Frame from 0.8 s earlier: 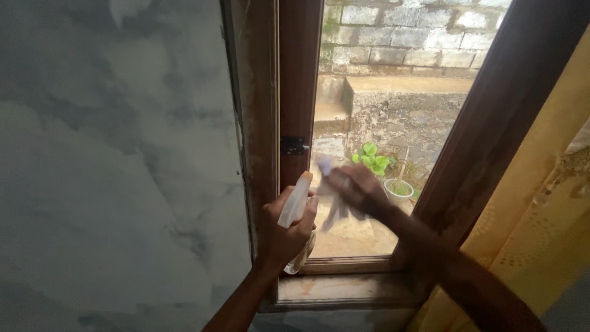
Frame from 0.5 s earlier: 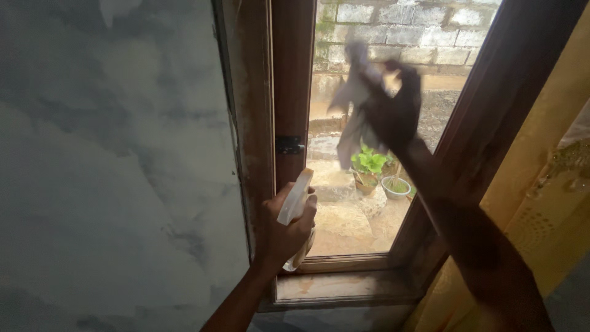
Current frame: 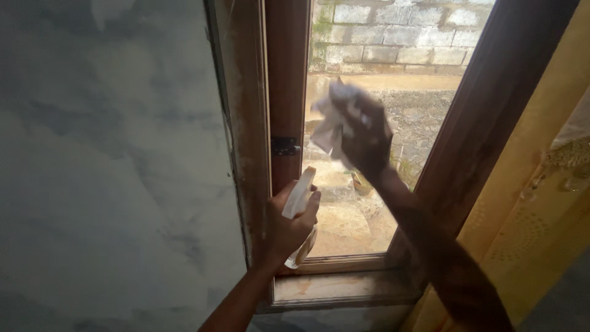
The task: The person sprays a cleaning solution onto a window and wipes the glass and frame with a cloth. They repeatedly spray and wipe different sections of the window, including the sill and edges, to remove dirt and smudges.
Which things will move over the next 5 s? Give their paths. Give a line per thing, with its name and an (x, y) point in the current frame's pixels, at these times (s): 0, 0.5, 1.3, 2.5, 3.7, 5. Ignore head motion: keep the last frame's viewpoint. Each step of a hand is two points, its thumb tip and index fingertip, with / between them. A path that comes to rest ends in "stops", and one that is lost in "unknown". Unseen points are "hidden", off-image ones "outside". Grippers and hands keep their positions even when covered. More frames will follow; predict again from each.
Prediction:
clear spray bottle with white trigger head: (300, 218) (308, 234) (335, 226) (305, 233) (316, 125) (307, 177)
white cloth: (336, 120) (330, 227) (402, 180) (343, 231) (331, 200) (339, 201)
left hand: (318, 194)/(316, 187) (321, 211)/(321, 207) (351, 206)/(350, 202) (318, 213)/(316, 212) (335, 94)/(333, 86) (324, 160)/(324, 142)
right hand: (329, 116)/(335, 99) (328, 228)/(324, 218) (414, 165)/(420, 147) (321, 211)/(320, 196) (328, 181)/(334, 167) (329, 174)/(340, 158)

